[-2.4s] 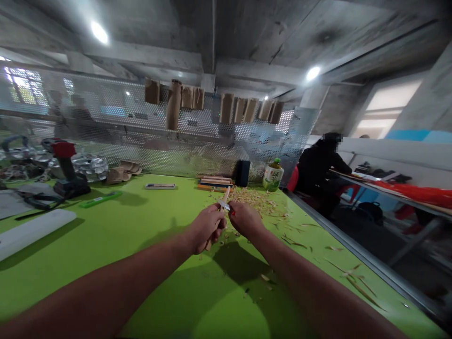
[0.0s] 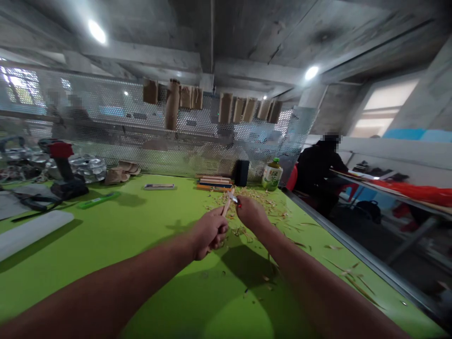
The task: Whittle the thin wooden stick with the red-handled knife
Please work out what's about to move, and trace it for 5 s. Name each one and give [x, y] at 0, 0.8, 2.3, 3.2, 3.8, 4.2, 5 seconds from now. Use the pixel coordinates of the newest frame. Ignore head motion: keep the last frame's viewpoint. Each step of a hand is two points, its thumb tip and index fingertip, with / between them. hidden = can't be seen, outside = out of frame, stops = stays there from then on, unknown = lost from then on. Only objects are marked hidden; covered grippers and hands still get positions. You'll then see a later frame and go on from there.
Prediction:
thin wooden stick: [227, 205] [237, 208] [225, 200] [234, 198] [222, 196] [226, 201] [239, 206]
red-handled knife: [238, 202] [250, 196] [231, 208] [263, 201] [236, 206] [235, 204] [255, 195]
left hand: [230, 224]/[234, 212] [236, 230]/[238, 214] [227, 216]/[226, 214] [233, 222]/[235, 211] [225, 212]/[227, 208] [228, 219]/[231, 213] [235, 220]/[238, 208]
right hand: [240, 204]/[238, 206] [249, 198]/[247, 201] [231, 210]/[231, 213] [254, 192]/[251, 194] [233, 207]/[231, 207] [237, 204]/[235, 206] [252, 196]/[251, 199]

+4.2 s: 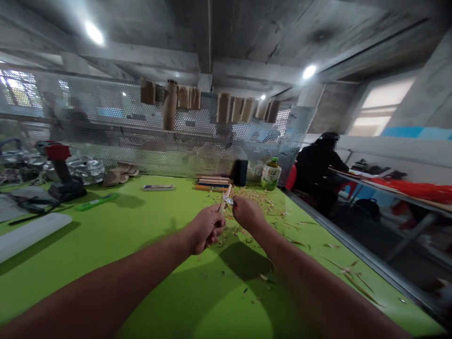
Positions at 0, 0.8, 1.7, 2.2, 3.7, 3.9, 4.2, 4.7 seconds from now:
thin wooden stick: [225, 201] [237, 206] [232, 204] [226, 206] [223, 203] [232, 206] [226, 199] [231, 207]
red-handled knife: [234, 203] [254, 195] [255, 195] [239, 200] [234, 204] [255, 197] [248, 203] [252, 202]
left hand: [227, 219]/[230, 212] [233, 220]/[236, 208] [232, 221]/[234, 210] [230, 220]/[232, 207] [228, 221]/[231, 214] [233, 225]/[236, 215] [225, 214]/[226, 220] [230, 218]/[226, 227]
right hand: [236, 203]/[234, 205] [250, 195]/[249, 198] [251, 195]/[250, 197] [239, 201]/[238, 203] [236, 203]/[235, 206] [252, 197]/[251, 201] [237, 197]/[232, 196] [241, 194]/[243, 196]

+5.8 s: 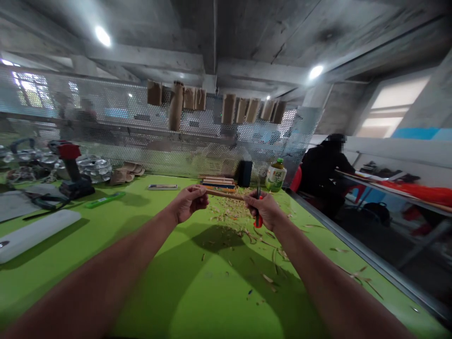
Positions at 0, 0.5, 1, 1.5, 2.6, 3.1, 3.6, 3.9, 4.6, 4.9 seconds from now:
thin wooden stick: [225, 195] [214, 195] [225, 200] [226, 201] [231, 203] [232, 203] [229, 201] [231, 205] [229, 201] [251, 213]
red-handled knife: [258, 204] [239, 219] [233, 210] [234, 210] [241, 208] [240, 207] [233, 210] [250, 199] [234, 208] [265, 196]
left hand: [207, 192]/[205, 193] [218, 196]/[222, 204] [229, 211]/[228, 207] [229, 212]/[228, 207] [236, 221]/[237, 214] [236, 221]/[236, 215] [232, 219]/[232, 214] [236, 223]/[238, 216] [231, 219]/[234, 215] [248, 235]/[251, 224]
right hand: [243, 197]/[251, 199] [224, 219]/[229, 222] [234, 213]/[233, 215] [235, 211]/[234, 215] [241, 210]/[240, 212] [240, 209]/[239, 213] [236, 211]/[236, 214] [250, 199]/[249, 202] [235, 211]/[234, 214] [261, 199]/[258, 202]

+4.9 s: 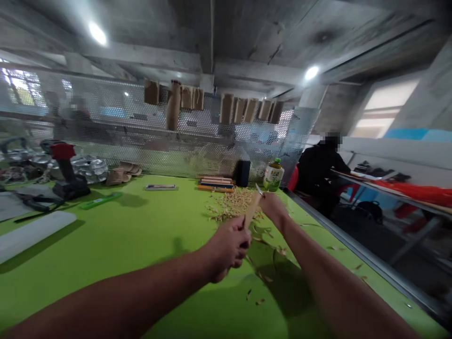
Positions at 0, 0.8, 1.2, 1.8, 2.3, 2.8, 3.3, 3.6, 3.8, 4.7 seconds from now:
thin wooden stick: [250, 213] [229, 201] [243, 209] [225, 199] [237, 204] [231, 200] [234, 199] [233, 205] [234, 206] [224, 195]
red-handled knife: [263, 195] [237, 206] [260, 196] [231, 211] [256, 196] [237, 205] [258, 205] [252, 206] [252, 208] [235, 207]
left hand: [247, 234]/[250, 224] [233, 217]/[236, 211] [244, 230]/[248, 221] [229, 213]/[229, 211] [239, 223]/[241, 213] [232, 216]/[235, 213] [230, 211]/[234, 214] [227, 212]/[227, 218] [227, 212]/[229, 217] [224, 211]/[227, 207]
right hand: [259, 198]/[256, 201] [234, 208]/[234, 212] [258, 198]/[257, 202] [232, 213]/[232, 217] [256, 198]/[254, 202] [236, 207]/[236, 209] [247, 197]/[244, 195] [241, 206]/[235, 199] [239, 212]/[234, 202] [235, 209]/[232, 211]

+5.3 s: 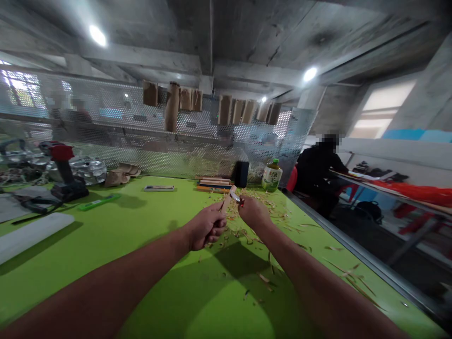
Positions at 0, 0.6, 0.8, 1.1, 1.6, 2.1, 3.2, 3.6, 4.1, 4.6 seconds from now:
thin wooden stick: [227, 202] [240, 208] [233, 202] [230, 198] [207, 171] [221, 193] [224, 206] [226, 206] [225, 204] [231, 204]
red-handled knife: [240, 201] [251, 198] [247, 197] [247, 200] [239, 204] [231, 207] [237, 202] [248, 199] [233, 203] [258, 196]
left hand: [228, 218]/[232, 207] [235, 229]/[239, 212] [235, 226]/[237, 210] [229, 215]/[232, 211] [206, 181]/[207, 182] [221, 209]/[221, 207] [225, 220]/[230, 216] [228, 217]/[231, 214] [227, 214]/[230, 213] [231, 217]/[235, 215]

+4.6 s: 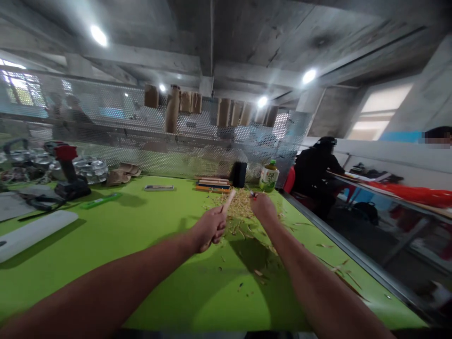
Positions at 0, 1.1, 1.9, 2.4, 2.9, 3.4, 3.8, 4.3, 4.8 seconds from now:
red-handled knife: [254, 196] [245, 199] [235, 200] [240, 201] [238, 199] [251, 196] [230, 204] [238, 199] [238, 201]
right hand: [252, 198]/[250, 199] [244, 201]/[243, 201] [241, 202]/[239, 204] [238, 202]/[236, 201] [240, 201]/[238, 202] [249, 197]/[248, 199] [232, 205]/[230, 208] [239, 200]/[237, 202] [237, 203]/[235, 204]

